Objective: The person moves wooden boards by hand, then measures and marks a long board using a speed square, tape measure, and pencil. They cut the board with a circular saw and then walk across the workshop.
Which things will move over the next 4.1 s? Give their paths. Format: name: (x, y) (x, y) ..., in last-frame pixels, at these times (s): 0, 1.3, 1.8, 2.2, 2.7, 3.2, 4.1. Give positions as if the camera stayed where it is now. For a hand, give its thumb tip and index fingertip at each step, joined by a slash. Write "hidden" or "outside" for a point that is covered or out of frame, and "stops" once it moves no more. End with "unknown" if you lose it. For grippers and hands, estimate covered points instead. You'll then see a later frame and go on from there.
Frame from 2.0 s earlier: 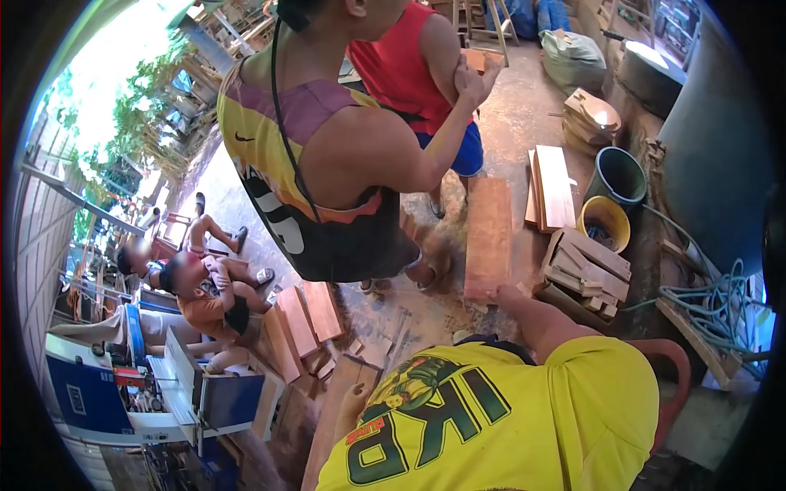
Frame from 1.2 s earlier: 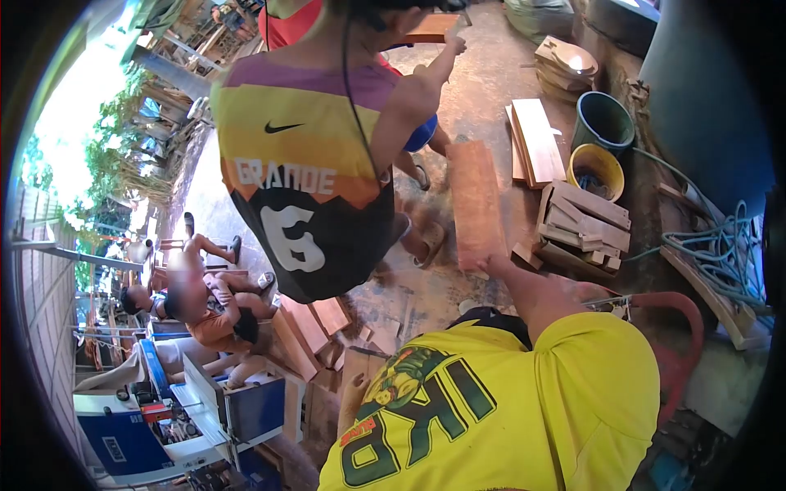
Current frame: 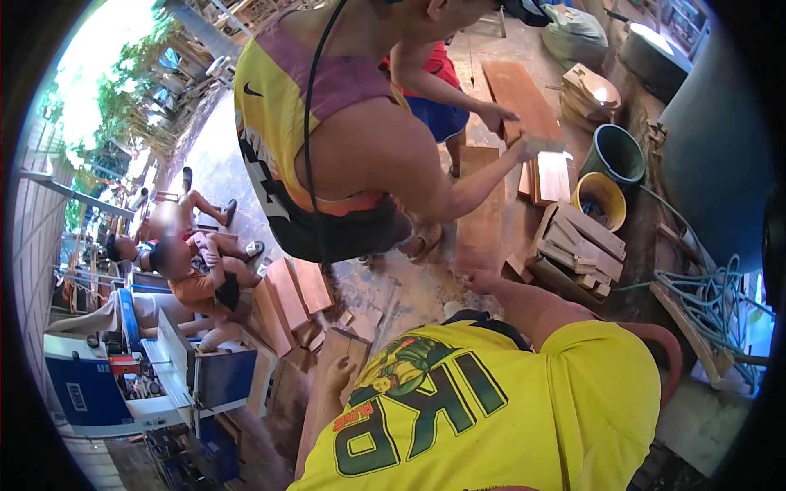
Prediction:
left hand: (354, 364)/(348, 357) (361, 377)/(354, 371) (355, 376)/(349, 368) (341, 391)/(333, 381) (349, 368)/(338, 354) (313, 354)/(316, 339) (277, 400)/(274, 394)
right hand: (463, 285)/(470, 283) (421, 298)/(429, 292) (435, 269)/(441, 260) (418, 240)/(421, 239) (481, 299)/(482, 295) (484, 318)/(489, 312) (313, 318)/(310, 300)

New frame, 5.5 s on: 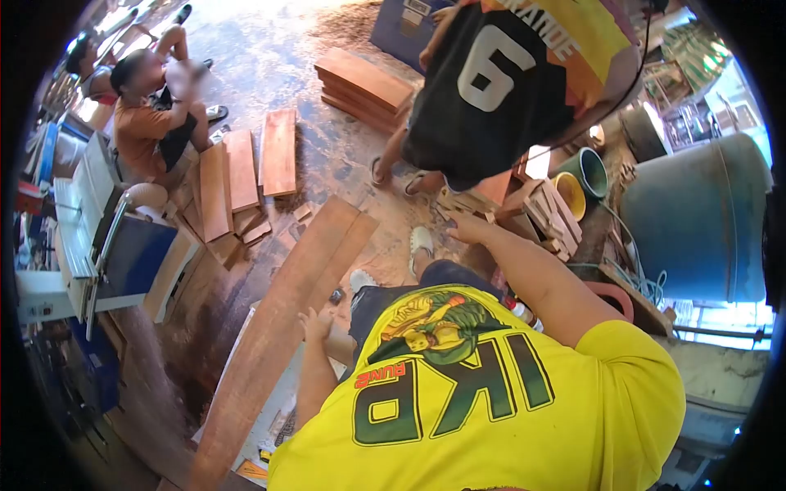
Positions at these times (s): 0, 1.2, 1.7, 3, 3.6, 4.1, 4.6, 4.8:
left hand: (329, 315)/(310, 307) (293, 287)/(276, 282) stops
right hand: (449, 232)/(447, 211) (463, 220)/(465, 213) (461, 199)/(459, 189) (452, 206)/(451, 198) (446, 207)/(445, 201) (443, 210)/(444, 204) (433, 208)/(433, 197) (427, 206)/(425, 194)

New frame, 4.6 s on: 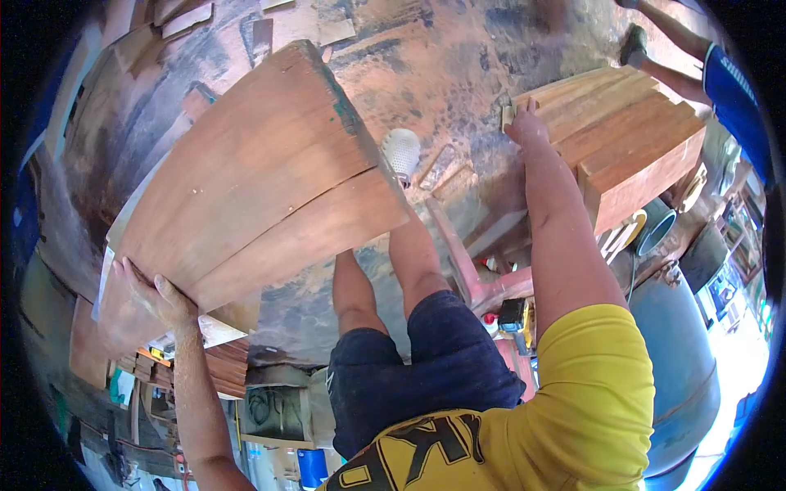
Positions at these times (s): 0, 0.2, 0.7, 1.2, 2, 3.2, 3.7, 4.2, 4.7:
orange speed square: (145, 354) (145, 354) (145, 354) (145, 354) (145, 354) (145, 354) (150, 372) (193, 395) (158, 330)
left hand: (157, 274)/(123, 260) (158, 275)/(123, 259) (158, 276)/(120, 266) (159, 337)/(141, 330) (224, 401)/(213, 395) (154, 346)/(147, 345) (164, 377)/(152, 372) (201, 400)/(184, 392) (175, 342)/(150, 331)
right hand: (509, 128)/(521, 109) (507, 124)/(518, 100) (374, 288)/(367, 269) (149, 285)/(124, 273) (170, 267)/(143, 246) (317, 455)/(333, 458) (367, 417)/(389, 404) (319, 416)/(333, 392) (256, 383)/(265, 362)

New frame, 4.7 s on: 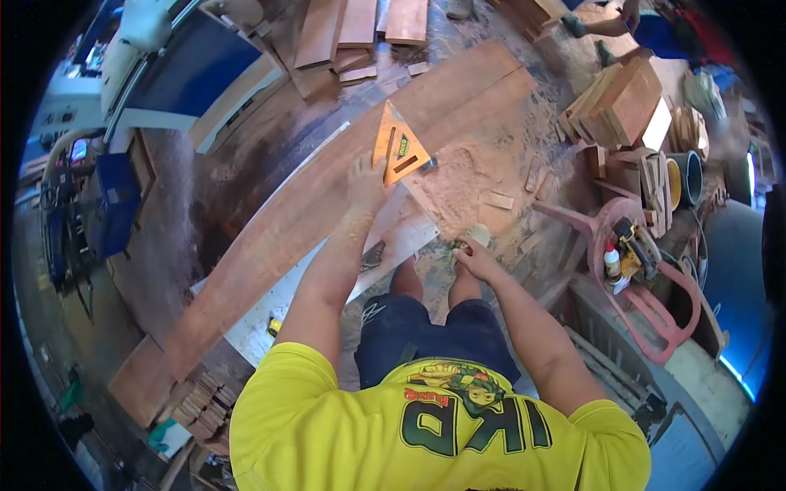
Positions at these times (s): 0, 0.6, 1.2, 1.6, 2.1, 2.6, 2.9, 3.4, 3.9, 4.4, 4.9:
long reddish wooden board: (322, 196) (322, 196) (322, 196) (322, 196) (322, 196) (322, 196) (322, 196) (322, 196) (322, 196) (322, 196) (341, 208)
orange speed square: (399, 147) (403, 151) (394, 141) (391, 142) (391, 148) (363, 183) (371, 185) (370, 185) (356, 188) (342, 195) (345, 192)
left hand: (392, 185)/(384, 156) (401, 188)/(393, 173) (410, 173)/(398, 138) (411, 173)/(396, 140) (412, 177)/(396, 149) (367, 211)/(357, 177) (367, 210)/(356, 179) (368, 209)/(357, 178) (369, 207)/(359, 174) (388, 197)/(356, 168) (406, 161)/(369, 164)
right hand: (455, 253)/(461, 238) (471, 269)/(477, 258) (539, 267)/(541, 261) (530, 289)/(530, 290) (493, 277)/(497, 288) (481, 275)/(493, 286) (475, 271)/(491, 283) (469, 254)/(486, 266) (500, 187)/(504, 195) (528, 82)/(521, 72) (526, 80)/(528, 69)

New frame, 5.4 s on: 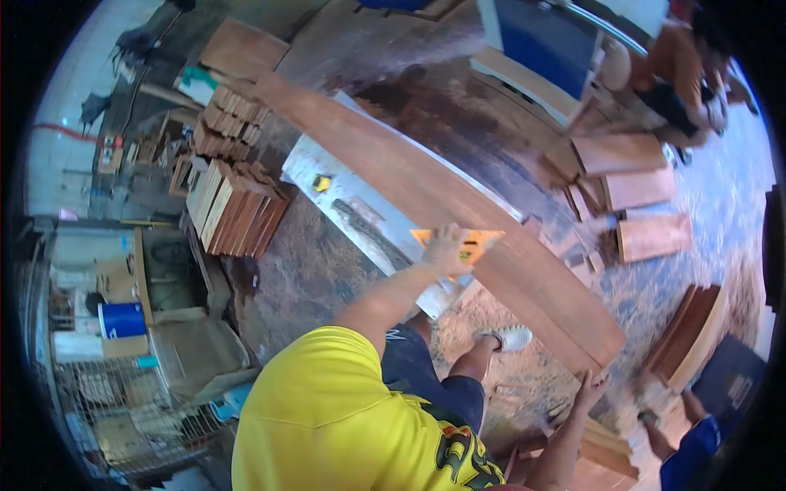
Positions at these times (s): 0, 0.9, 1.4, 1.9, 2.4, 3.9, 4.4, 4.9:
long reddish wooden board: (418, 184) (413, 166) (399, 187) (393, 199) (341, 180) (104, 64) outside hidden
orange speed square: (467, 247) (345, 208) (354, 205) (349, 216) stops
left hand: (468, 266)/(466, 233) (356, 205)/(337, 194) (361, 193)/(346, 188) (341, 170)/(360, 172) (330, 189)/(353, 175) unknown
right hand: (588, 372)/(604, 371) (536, 227)/(540, 224) (504, 245)/(518, 249) (555, 374)/(567, 369) outside (356, 234)/(394, 169) unknown

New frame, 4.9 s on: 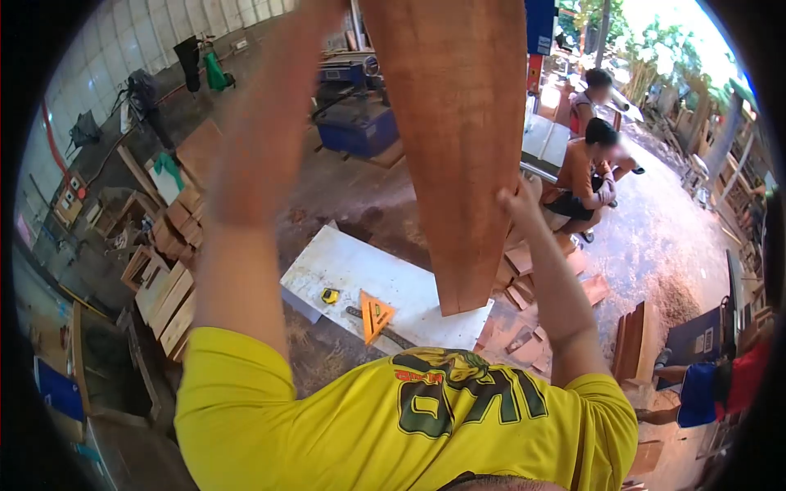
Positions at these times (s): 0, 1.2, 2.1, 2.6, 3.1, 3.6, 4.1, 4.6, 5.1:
long reddish wooden board: (448, 74) hidden (443, 271) (452, 341) (382, 290) (372, 271) (373, 260) (375, 253) (408, 269)

